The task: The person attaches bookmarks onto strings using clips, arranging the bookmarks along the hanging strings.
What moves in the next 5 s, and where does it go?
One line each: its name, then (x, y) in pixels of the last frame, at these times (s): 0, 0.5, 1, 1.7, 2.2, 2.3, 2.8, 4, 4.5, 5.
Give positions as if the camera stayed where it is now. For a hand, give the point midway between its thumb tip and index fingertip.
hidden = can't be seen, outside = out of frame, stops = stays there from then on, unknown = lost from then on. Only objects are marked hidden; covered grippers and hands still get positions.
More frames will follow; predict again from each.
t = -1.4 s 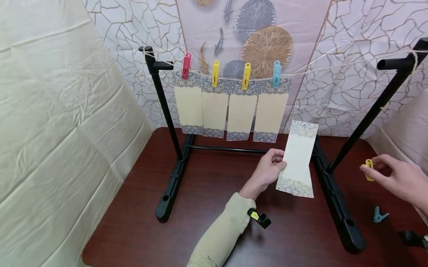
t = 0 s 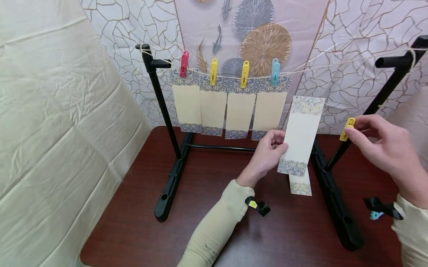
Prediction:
cream bookmark with patterned ends: (302, 136) (303, 129) (304, 124) (303, 119) (304, 115) (304, 115) (303, 116) (303, 114) (300, 110) (300, 110)
yellow clothespin: (348, 129) (351, 109) (344, 89) (335, 65) (324, 57) (323, 58) (315, 65) (310, 70) stops
left hand: (290, 140) (291, 135) (292, 130) (292, 124) (293, 122) (292, 122) (292, 123) (290, 126) (282, 132) (281, 144)
right hand: (352, 129) (357, 109) (350, 89) (340, 62) (328, 54) (326, 54) (319, 61) (321, 63) (341, 72) (345, 109)

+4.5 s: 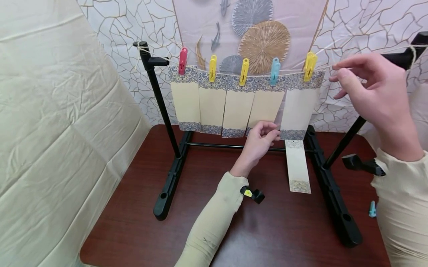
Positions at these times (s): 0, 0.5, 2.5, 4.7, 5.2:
left hand: (281, 129) (280, 142) (288, 164) (295, 171) (297, 172)
right hand: (341, 69) (344, 106) unknown

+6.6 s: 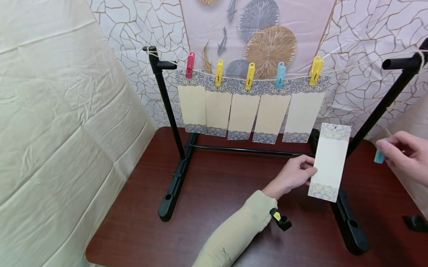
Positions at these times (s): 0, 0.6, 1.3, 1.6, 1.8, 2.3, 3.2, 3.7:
cream bookmark with patterned ends: (330, 162) (336, 152) (340, 140) (343, 136) (346, 130) (347, 122) (348, 118) (347, 116)
light blue clothespin: (381, 153) (379, 133) (381, 109) (380, 101) (382, 96) (380, 86) (380, 49) (371, 54)
left hand: (320, 167) (323, 158) (327, 149) (329, 144) (331, 139) (331, 132) (333, 128) (332, 127)
right hand: (381, 146) (384, 126) (389, 98) (392, 87) (391, 84) (389, 74) (388, 39) (377, 42)

